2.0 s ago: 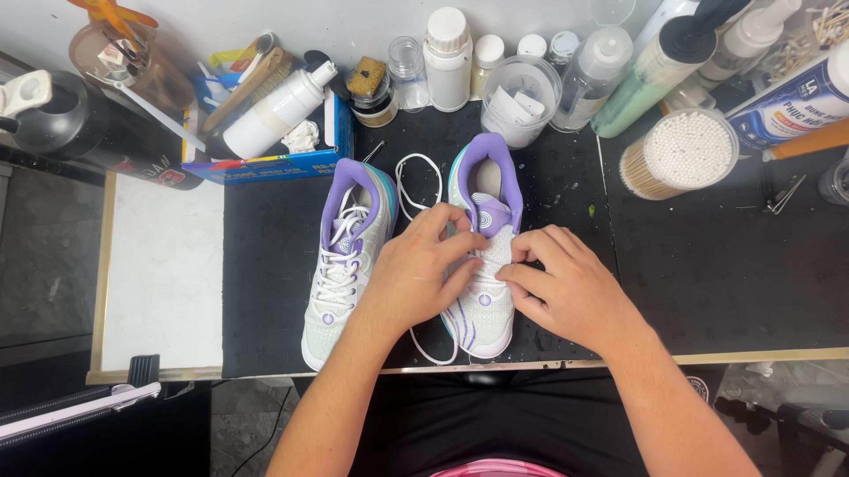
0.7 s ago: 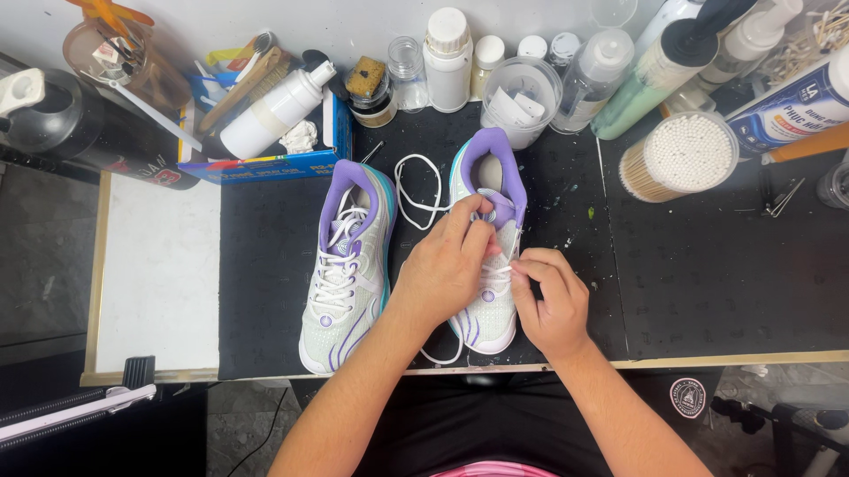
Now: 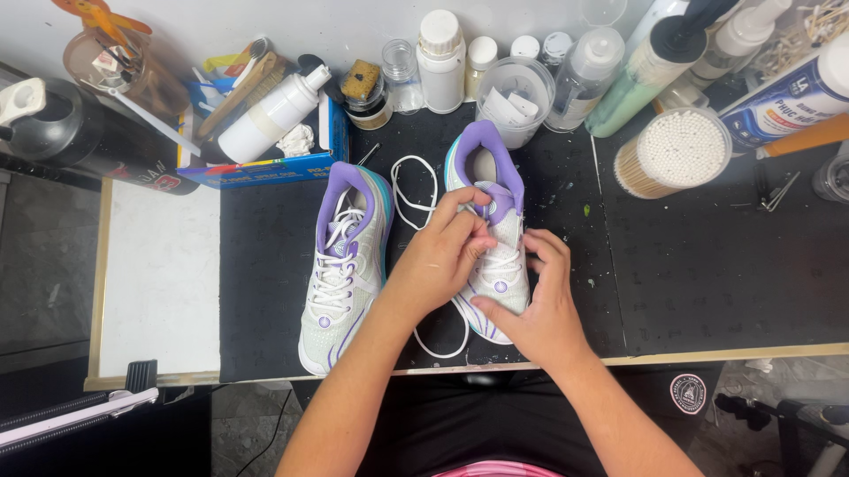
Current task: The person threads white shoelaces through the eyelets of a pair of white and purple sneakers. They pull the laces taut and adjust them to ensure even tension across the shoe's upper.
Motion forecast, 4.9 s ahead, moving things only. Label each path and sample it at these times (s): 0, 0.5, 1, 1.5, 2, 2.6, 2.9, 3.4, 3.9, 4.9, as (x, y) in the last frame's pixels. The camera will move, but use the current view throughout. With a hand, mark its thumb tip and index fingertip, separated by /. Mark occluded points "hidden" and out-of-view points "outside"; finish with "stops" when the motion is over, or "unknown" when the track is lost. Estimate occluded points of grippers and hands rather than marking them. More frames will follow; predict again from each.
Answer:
white shoelace: (496, 260) (483, 231) (454, 215) (505, 256) (499, 255) (477, 261) (470, 264) (477, 259) (483, 254) (482, 262)
left hand: (492, 241)/(479, 233) (449, 194)/(454, 211) (330, 163)/(347, 190) (416, 332)/(403, 334) (425, 274)/(417, 246) (448, 258)/(439, 244) (460, 254)/(450, 244) (466, 254)/(454, 248) (475, 244)/(466, 237) (470, 239)/(471, 231)
right hand: (479, 301)/(527, 238) (477, 283)/(491, 237) (506, 308)/(516, 299) (729, 231)/(712, 245) (516, 271)/(511, 231) (496, 255)/(495, 244) (496, 257)/(493, 237) (494, 257)/(486, 240) (495, 254)/(484, 239) (487, 247)/(487, 239)

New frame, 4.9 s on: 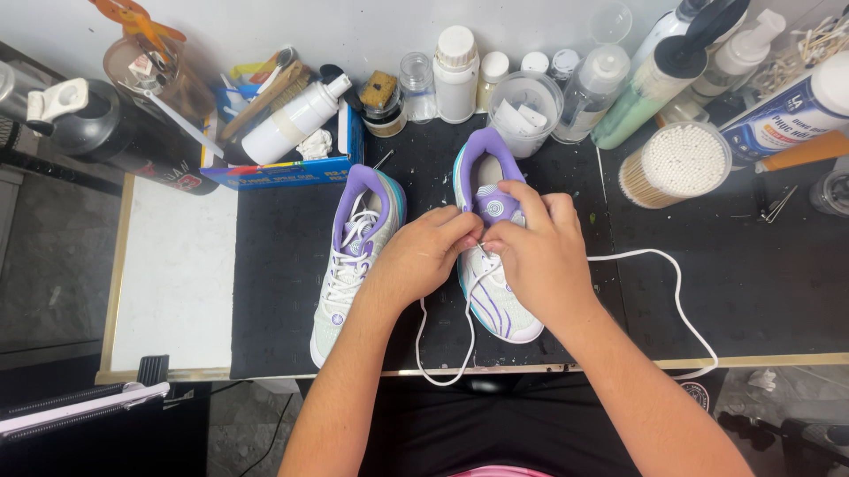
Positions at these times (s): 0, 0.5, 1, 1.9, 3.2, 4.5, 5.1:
white shoelace: (487, 261) (511, 249) (516, 248) (528, 246) (531, 246) (506, 241) (532, 254)
left hand: (476, 238)/(476, 231) (471, 236)/(472, 233) (474, 235)/(475, 229) (504, 207)/(507, 190) (518, 198)/(507, 174) (353, 209)/(338, 194) (526, 262)/(519, 251)
right hand: (491, 247)/(491, 239) (726, 214)/(725, 218) unknown

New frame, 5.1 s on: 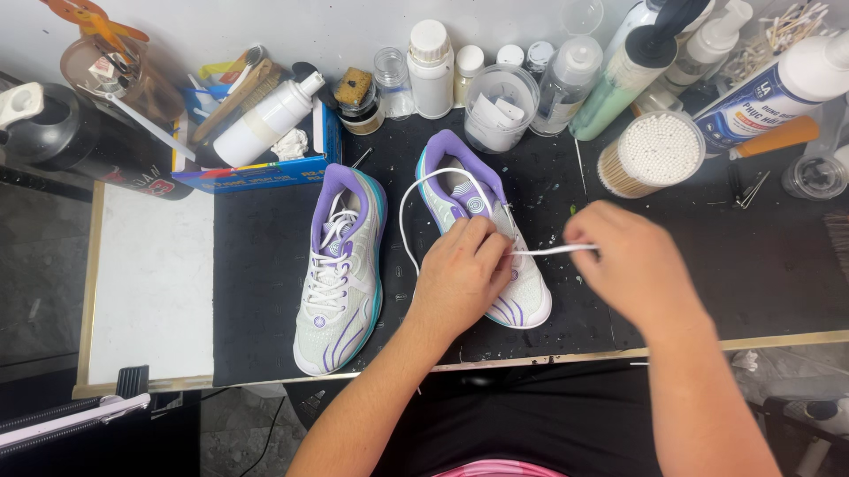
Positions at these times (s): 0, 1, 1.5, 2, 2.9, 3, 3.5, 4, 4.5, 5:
white and purple sneaker: (483, 229) (471, 240) (471, 240) (471, 240) (474, 247) (473, 248) (472, 248) (450, 242) (447, 247) (483, 243)
white shoelace: (517, 252) (524, 285) (540, 270) (535, 294) (509, 273) (508, 274) (503, 269) (463, 259) (445, 263) (466, 249)
left hand: (511, 260)/(504, 250) (499, 258)/(514, 257) (534, 241)/(552, 242) (541, 265)/(540, 266) (493, 261)/(490, 241) (494, 261)/(490, 240) (491, 254)/(488, 243) (413, 242)/(416, 238) (363, 251)/(370, 248) (40, 254)/(60, 259)
right hand: (577, 245)/(583, 238) (573, 270)/(561, 262) (594, 272)/(572, 259) (539, 253)/(529, 242) (522, 257)/(526, 249) (521, 257)/(524, 248) (505, 254)/(501, 234) (489, 234)/(484, 233) (477, 243)/(466, 232) (518, 232)/(507, 228)

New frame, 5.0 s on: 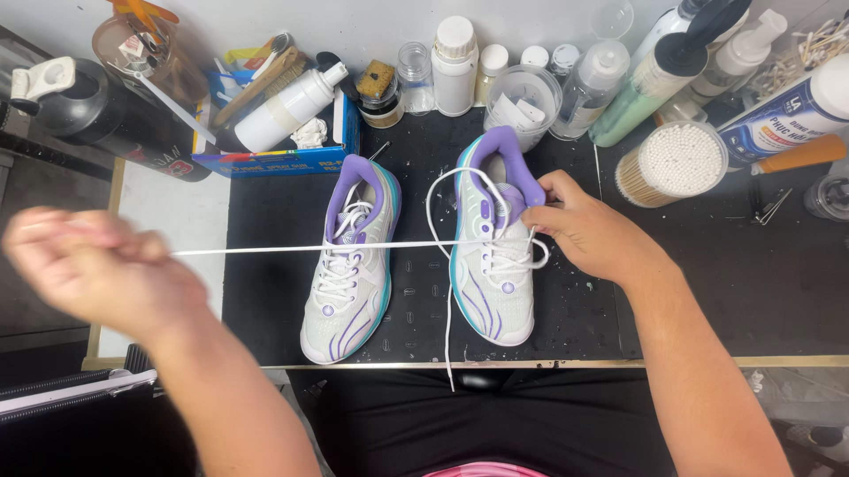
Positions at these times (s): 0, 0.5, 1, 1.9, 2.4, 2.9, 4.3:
white shoelace: (478, 244) (486, 249) (500, 254) (506, 247) (516, 253) (565, 258) (518, 263)
left hand: (54, 228)/(73, 233) (317, 219)/(313, 217) (481, 263)/(473, 252) (467, 250)/(461, 243) (506, 251)/(517, 242) (569, 252)/(587, 216) (508, 232)/(520, 170)
right hand: (532, 230)/(521, 225) (529, 235)/(520, 211) (484, 305)/(527, 218) (520, 196)/(521, 191) (527, 262)/(522, 233) (581, 270)/(565, 249) (534, 255)/(538, 247)

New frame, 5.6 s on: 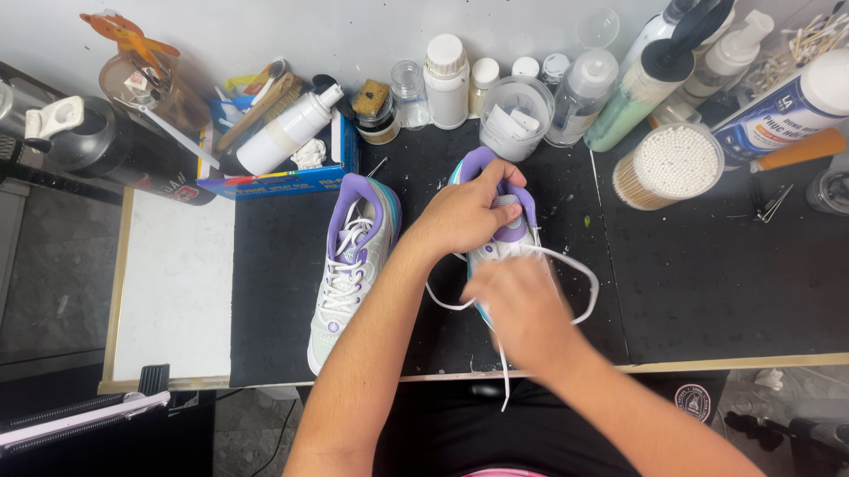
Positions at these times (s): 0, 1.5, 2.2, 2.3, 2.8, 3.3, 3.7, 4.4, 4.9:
white and purple sneaker: (499, 249) (489, 247) (499, 251) (499, 252) (502, 255) (548, 265) (539, 262) (537, 263) (526, 253)
white shoelace: (527, 252) (468, 262) (490, 271) (493, 270) (499, 273) (516, 260) (475, 266) (514, 268) (502, 264)
left hand: (515, 209)/(511, 183) (401, 244)/(409, 223) (484, 262)/(471, 259) (481, 264)/(467, 257) (495, 259)/(480, 264) (351, 169)/(368, 146) (289, 192)/(367, 171) (517, 242)/(517, 220) (506, 247)/(502, 232)
right hand: (477, 306)/(468, 294) (513, 217)/(515, 200) (521, 263)/(525, 252) (527, 264)/(529, 253) (529, 250)/(529, 238) (574, 218)/(556, 212) (538, 248)/(539, 233) (529, 235)/(532, 219) (526, 241)/(527, 227)

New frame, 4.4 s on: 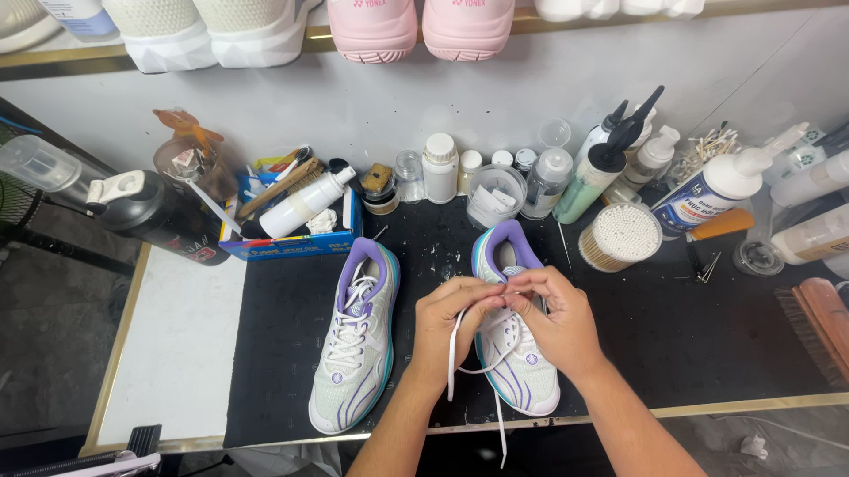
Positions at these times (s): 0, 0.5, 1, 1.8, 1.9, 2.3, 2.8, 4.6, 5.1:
white and purple sneaker: (515, 321) (506, 314) (503, 344) (475, 387) (473, 389) (477, 365) (520, 309) (533, 307) (530, 309)
white shoelace: (496, 326) (486, 325) (486, 358) (465, 412) (464, 412) (450, 381) (504, 325) hidden (537, 312)
left hand: (498, 303)/(497, 285) (489, 309)/(485, 297) (486, 343)/(475, 335) (468, 394)/(448, 394) (463, 402)/(442, 401) (456, 366)/(435, 362) (500, 302)/(472, 295) (489, 288)/(515, 271) (537, 280)/(538, 256)
right hand: (508, 299)/(509, 285) (505, 305)/(505, 293) (502, 337)/(499, 327) (478, 387)/(479, 381) (473, 391)/(475, 385) (471, 352)/(472, 346) (516, 301)/(517, 293) unknown

